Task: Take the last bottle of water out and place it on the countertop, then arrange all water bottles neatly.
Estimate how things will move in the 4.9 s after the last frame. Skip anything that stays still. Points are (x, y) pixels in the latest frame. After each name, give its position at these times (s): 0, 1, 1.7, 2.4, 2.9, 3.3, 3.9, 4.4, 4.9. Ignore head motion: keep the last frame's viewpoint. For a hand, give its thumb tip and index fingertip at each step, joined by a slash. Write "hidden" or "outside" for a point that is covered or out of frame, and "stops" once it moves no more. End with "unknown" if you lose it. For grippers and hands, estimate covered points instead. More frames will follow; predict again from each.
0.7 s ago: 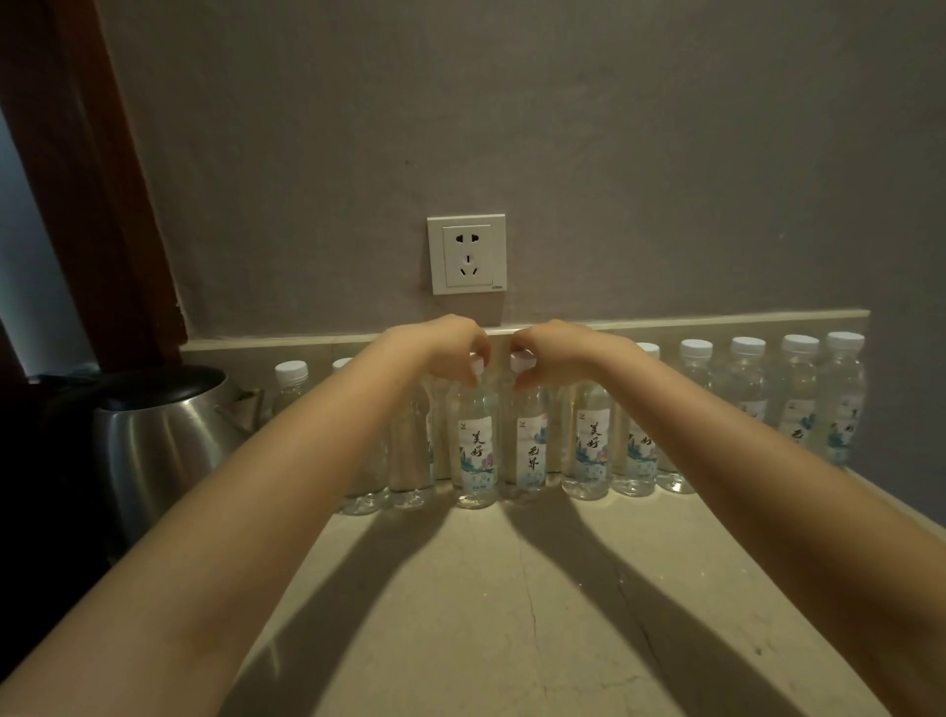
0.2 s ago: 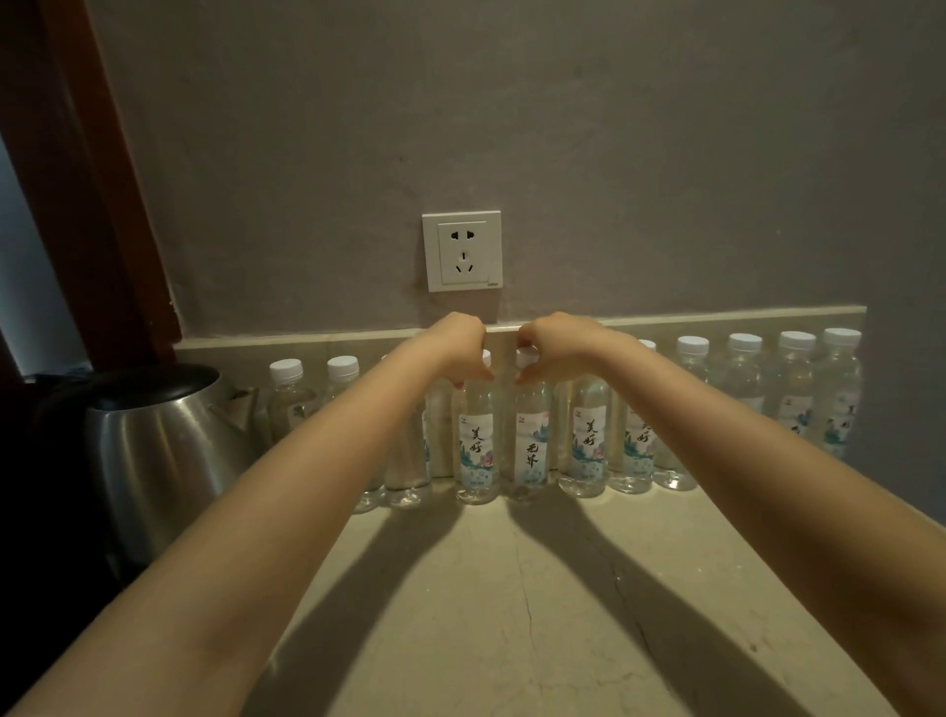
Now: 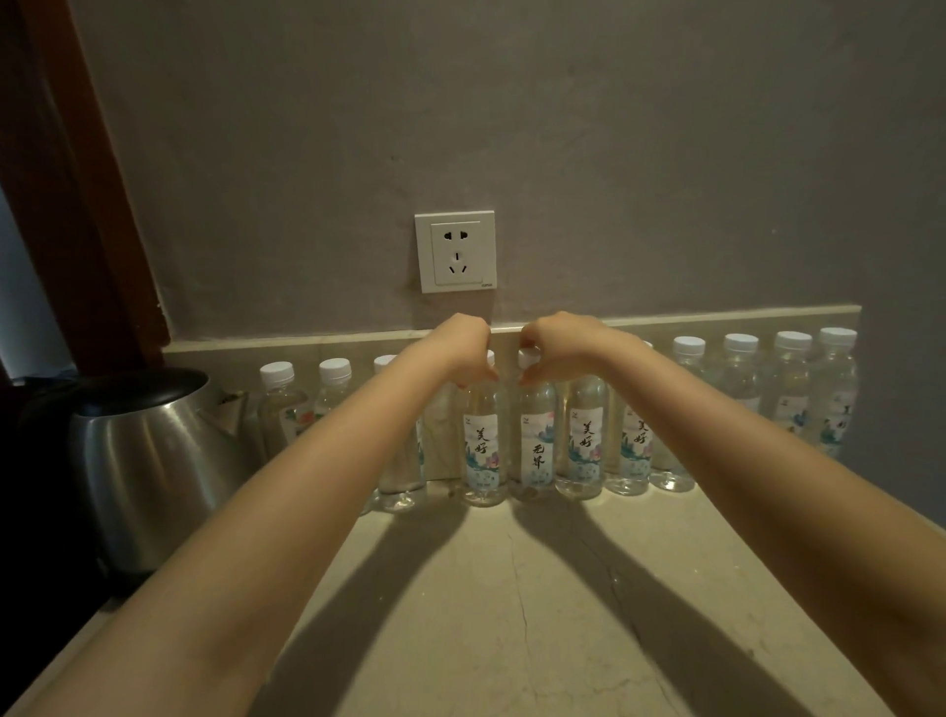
clear water bottle with white cap: (284, 414) (284, 414) (284, 414) (284, 414) (284, 414) (284, 414) (284, 414) (284, 414) (295, 438)
clear water bottle with white cap: (336, 390) (336, 390) (328, 440) (344, 441) (355, 441) (377, 434) (371, 437) stops
clear water bottle with white cap: (402, 449) (402, 449) (379, 437) (402, 436) (410, 434) (424, 433) stops
clear water bottle with white cap: (535, 427) (517, 456) stops
left hand: (494, 375)/(474, 373) (417, 284)/(400, 276) (344, 365)/(323, 363) (361, 372)/(340, 362) (373, 377)/(345, 372) (398, 365)/(363, 368) (392, 358)/(359, 353) (254, 296)/(242, 294) (278, 354)/(274, 342)
right hand: (517, 381)/(521, 358) (475, 319)/(482, 300) (385, 377)/(382, 357) (384, 372)/(429, 352) (410, 394)/(405, 369) (421, 389)/(414, 367) (408, 365)/(416, 330) (297, 351)/(291, 320) (298, 384)/(329, 370)

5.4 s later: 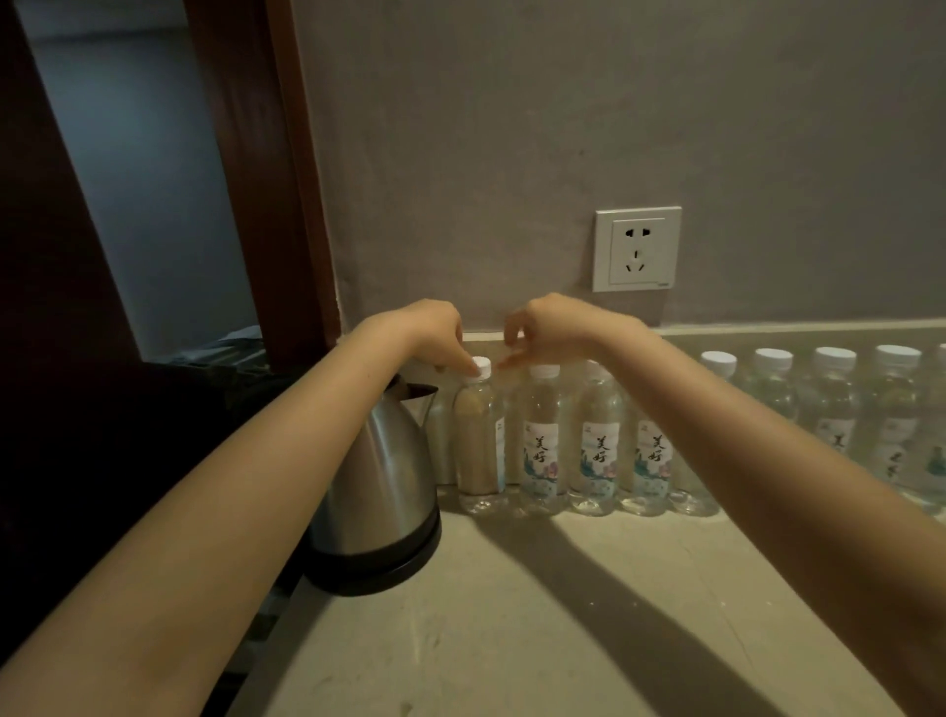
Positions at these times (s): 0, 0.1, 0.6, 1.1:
left hand: (482, 369)/(450, 370) (497, 362)/(459, 369) (493, 381)/(503, 359) (494, 377)/(500, 354)
right hand: (492, 367)/(506, 351) (517, 369)/(532, 356) (525, 383)/(531, 364) (534, 381)/(523, 359)

